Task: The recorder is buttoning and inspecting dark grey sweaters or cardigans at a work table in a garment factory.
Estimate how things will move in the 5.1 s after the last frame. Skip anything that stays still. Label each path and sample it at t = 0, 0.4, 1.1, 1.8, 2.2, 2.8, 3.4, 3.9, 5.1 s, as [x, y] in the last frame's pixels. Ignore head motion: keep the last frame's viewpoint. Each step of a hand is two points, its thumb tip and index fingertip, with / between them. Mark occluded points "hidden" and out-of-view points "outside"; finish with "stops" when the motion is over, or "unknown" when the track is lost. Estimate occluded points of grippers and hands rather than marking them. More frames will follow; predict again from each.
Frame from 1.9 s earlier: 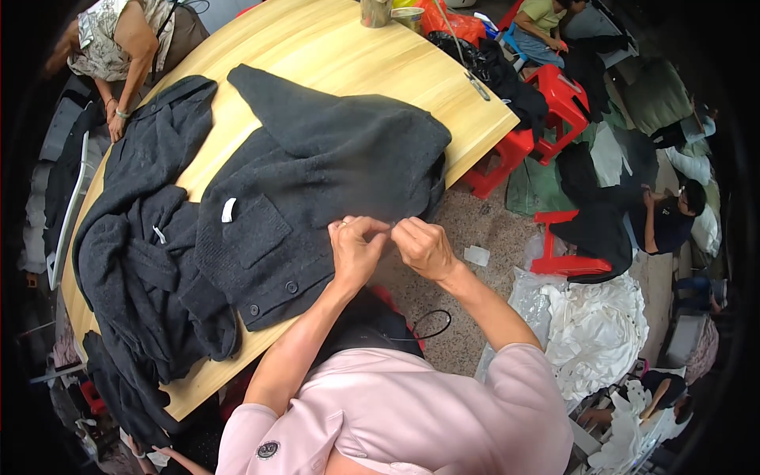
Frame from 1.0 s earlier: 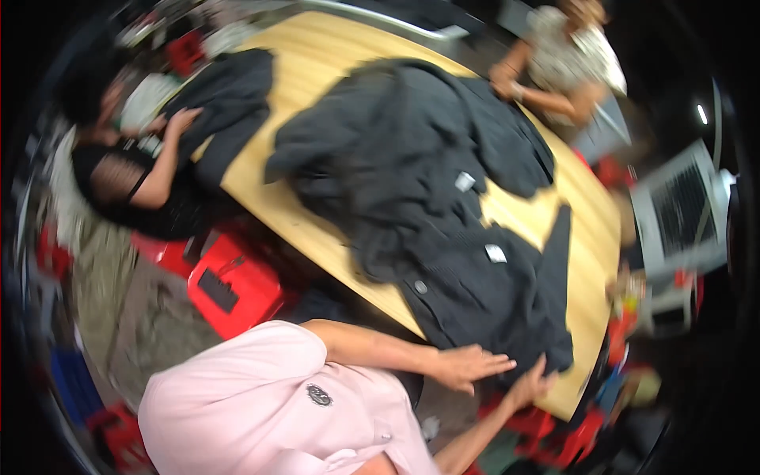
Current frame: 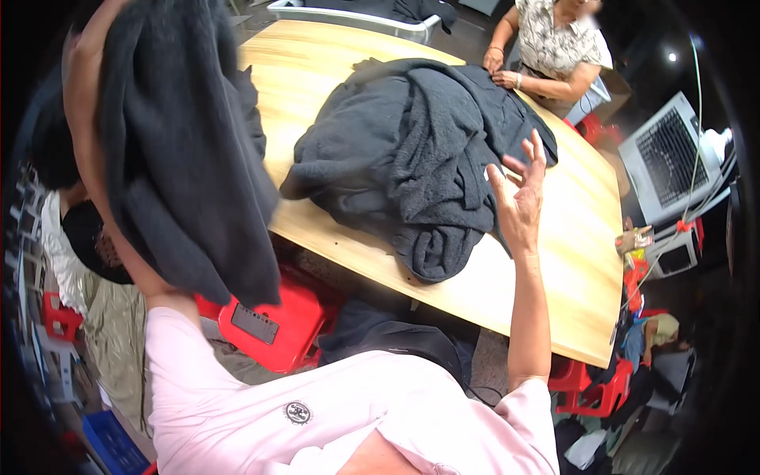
dark grey buttoned cardigan: [184, 154] [239, 107] [265, 119] stops
dark grey buttoned cardigan: [433, 137] [433, 137] [540, 133] [525, 239] [532, 219] [560, 257] [534, 278] [541, 280] [530, 269]
left hand: [117, 26]/[109, 6] [288, 81]/[269, 64] [425, 129]/[424, 85] [485, 200]/[514, 189] [532, 153]/[543, 145] unknown
right hand: [475, 164]/[521, 128] [450, 181]/[480, 157] [649, 139]/[646, 125] [557, 320]/[582, 320] [570, 297]/[573, 293] [657, 308]/[652, 290] [572, 324]/[586, 320] [566, 347]/[573, 358] [554, 278]/[565, 273]

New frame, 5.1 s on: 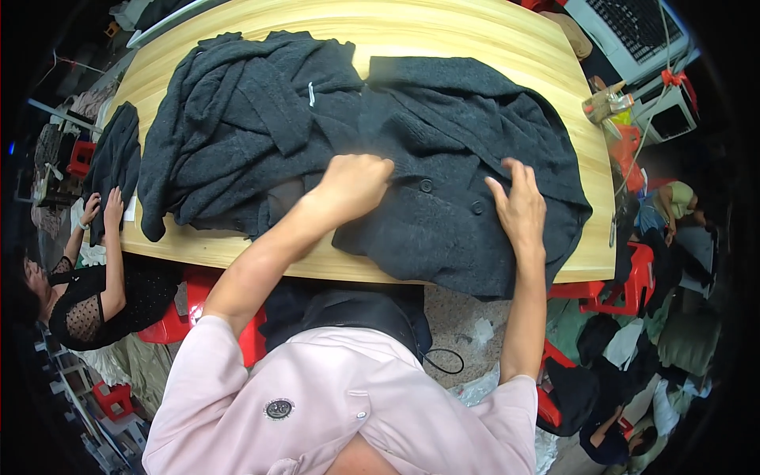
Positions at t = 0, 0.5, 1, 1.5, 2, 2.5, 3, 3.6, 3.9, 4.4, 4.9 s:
dark grey buttoned cardigan: [463, 172] [470, 181] [476, 192] [474, 183] [477, 194] [471, 202] [466, 204] [466, 202] [472, 202] [471, 195] [475, 203]
left hand: [382, 187]/[378, 178] [448, 140]/[463, 124] [418, 126]/[441, 116] [427, 149]/[433, 138] [399, 176]/[411, 170] [389, 211]/[388, 204] [379, 235]/[384, 221] [383, 227]/[386, 216] [381, 224]/[383, 218] [370, 234]/[364, 227] [418, 213]/[424, 210]
right hand: [492, 179]/[508, 167] [534, 186]/[532, 172] [544, 193]/[549, 187] [431, 201]/[438, 183] [394, 203]/[398, 191] [394, 223]/[394, 221] [390, 228]/[394, 234] [399, 225]/[401, 232] [400, 229]/[402, 235] [425, 231]/[431, 232] [430, 235]/[437, 220]

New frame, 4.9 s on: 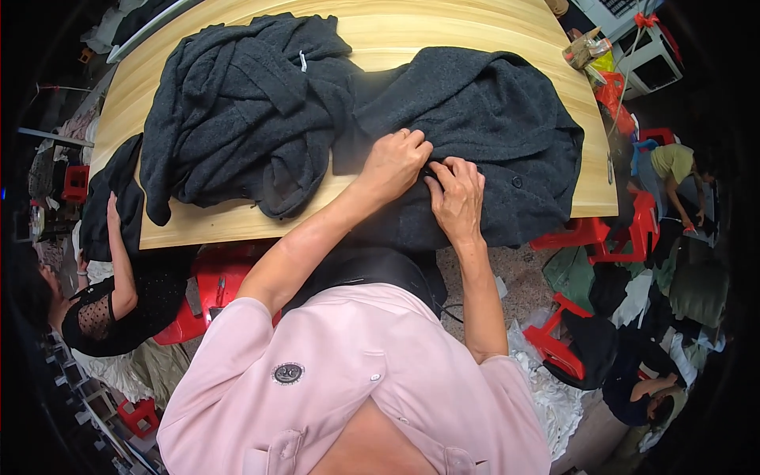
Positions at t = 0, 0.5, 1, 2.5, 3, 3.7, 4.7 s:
left hand: [416, 159]/[421, 155] [429, 162]/[426, 157] [426, 171]/[426, 161] [456, 169]/[462, 162] [470, 169]/[465, 165] [465, 181]/[465, 172] [493, 171]/[498, 164]
right hand: [431, 179]/[435, 164] [436, 175]/[435, 170] [435, 171]/[437, 171] [469, 187]/[474, 174] [478, 181]/[479, 176] [477, 180]/[482, 186] [508, 203]/[509, 189]

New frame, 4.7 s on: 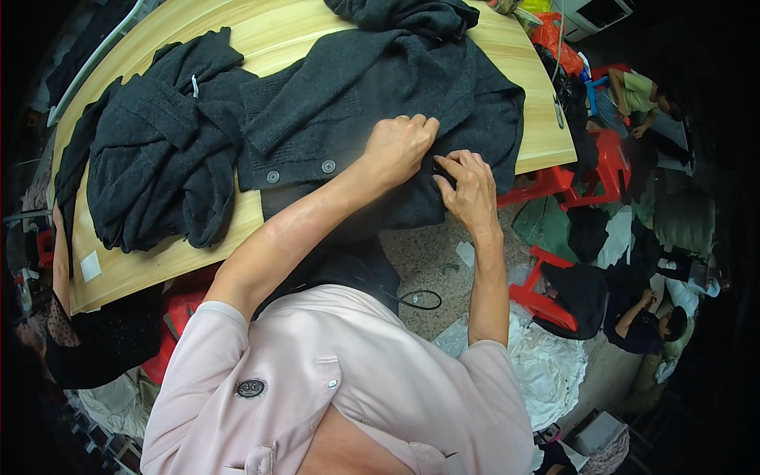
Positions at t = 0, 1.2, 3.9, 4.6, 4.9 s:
dark grey buttoned cardigan: [386, 119] [378, 116] [72, 222] [82, 208] [82, 208]
dark grey buttoned cardigan: [164, 148] [164, 148] [153, 151] [151, 72] [229, 123]
left hand: [418, 144]/[421, 136] [438, 161]/[434, 150] [100, 179]/[85, 175] [114, 121]/[92, 89] [165, 160]/[155, 114]
right hand: [442, 174]/[440, 160] [447, 158]/[450, 159] [223, 139]/[233, 103] unknown

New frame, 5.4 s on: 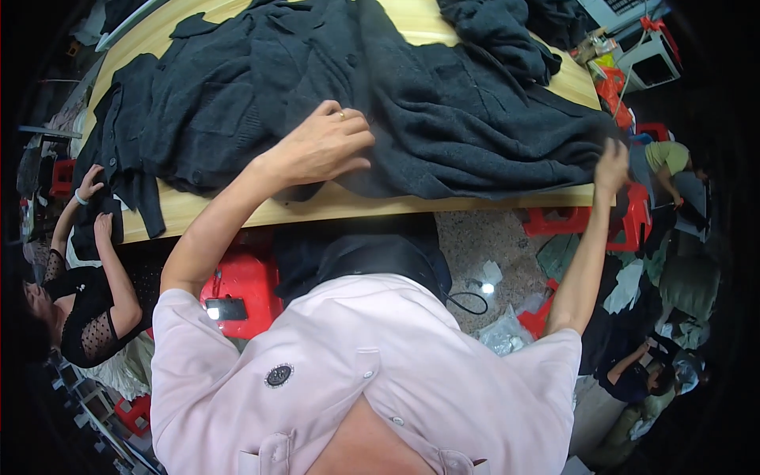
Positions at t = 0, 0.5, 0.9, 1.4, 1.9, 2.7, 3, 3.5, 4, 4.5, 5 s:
dark grey buttoned cardigan: [457, 125] [471, 130] [487, 155] [508, 170] [460, 163] [452, 156] [449, 165] [442, 162] [440, 158] [443, 152] [443, 159]
left hand: [363, 169]/[365, 146] [400, 163]/[413, 150] [375, 141]/[387, 122] [430, 106]/[432, 85] [391, 187]/[371, 165] [429, 81]/[415, 51] [424, 66]/[422, 52] [367, 95]/[370, 86] [350, 103]/[347, 97] [361, 112]/[354, 105] [368, 127]/[367, 122]
right hand: [608, 136]/[616, 139] [422, 198]/[431, 182] [544, 245]/[551, 232] [587, 215]/[589, 220] [524, 157]/[541, 144] [563, 130]/[574, 133] [545, 104]/[552, 106] [545, 155]/[550, 149] [539, 118]/[541, 104] [376, 122]/[376, 110] [374, 134]/[371, 132]

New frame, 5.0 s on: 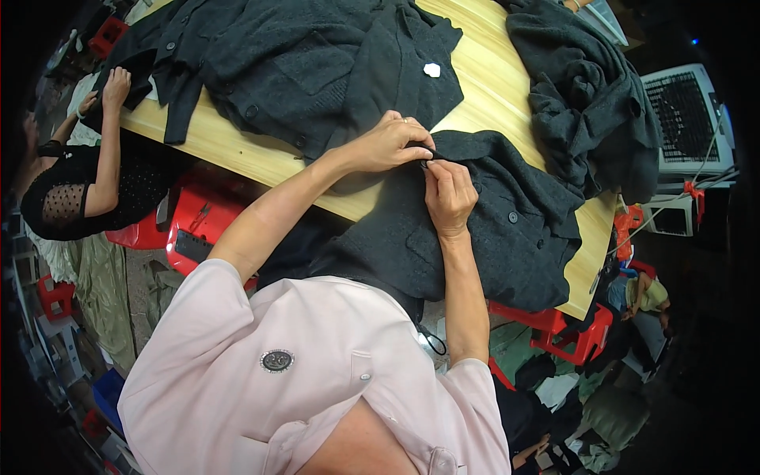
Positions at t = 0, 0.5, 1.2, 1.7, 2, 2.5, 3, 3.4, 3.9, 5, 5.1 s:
left hand: [427, 158]/[427, 153] [417, 173]/[421, 159] [423, 171]/[429, 159] [421, 161]/[423, 156] [402, 154]/[409, 156] [399, 147]/[410, 148] [438, 177]/[444, 170] [442, 175]/[452, 170] [461, 173]/[460, 166] [454, 196]/[463, 184] [453, 194]/[463, 184]
right hand: [429, 167]/[430, 165] [426, 167]/[430, 175] [435, 167]/[438, 175] [435, 165]/[435, 171] [455, 175]/[461, 170] [510, 155]/[503, 139] [518, 223]/[527, 201] [468, 207]/[469, 200] [464, 193]/[468, 182] [467, 194]/[469, 198] [466, 194]/[469, 199]

